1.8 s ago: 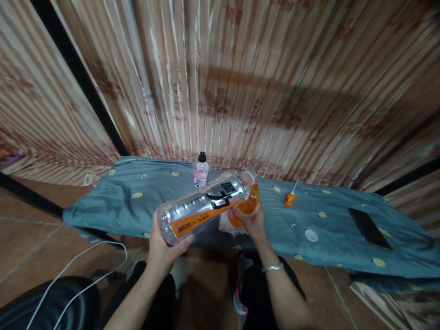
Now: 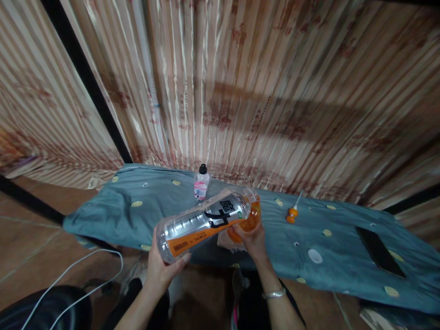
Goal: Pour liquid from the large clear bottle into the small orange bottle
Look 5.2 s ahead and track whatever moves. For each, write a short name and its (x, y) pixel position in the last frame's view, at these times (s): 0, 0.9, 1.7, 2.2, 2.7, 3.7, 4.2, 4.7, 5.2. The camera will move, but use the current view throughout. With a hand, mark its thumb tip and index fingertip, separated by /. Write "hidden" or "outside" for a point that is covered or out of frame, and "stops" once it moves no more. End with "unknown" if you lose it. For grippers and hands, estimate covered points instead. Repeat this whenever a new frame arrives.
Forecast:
left hand: (187, 247)/(172, 220) (186, 242)/(169, 215) (185, 245)/(167, 217) (184, 246)/(164, 217) stops

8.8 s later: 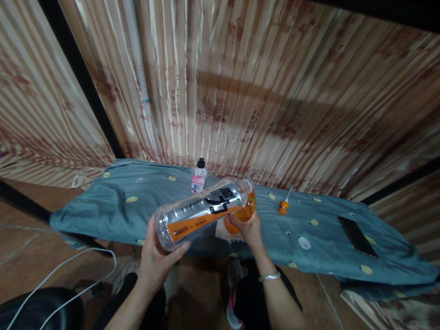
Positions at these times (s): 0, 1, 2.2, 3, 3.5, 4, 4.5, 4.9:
right hand: (231, 213)/(241, 203) (231, 214)/(240, 201) (232, 214)/(240, 202) (231, 214)/(242, 201) (231, 214)/(242, 201) (232, 215)/(243, 201) (240, 210)/(243, 200) (245, 207)/(243, 199)

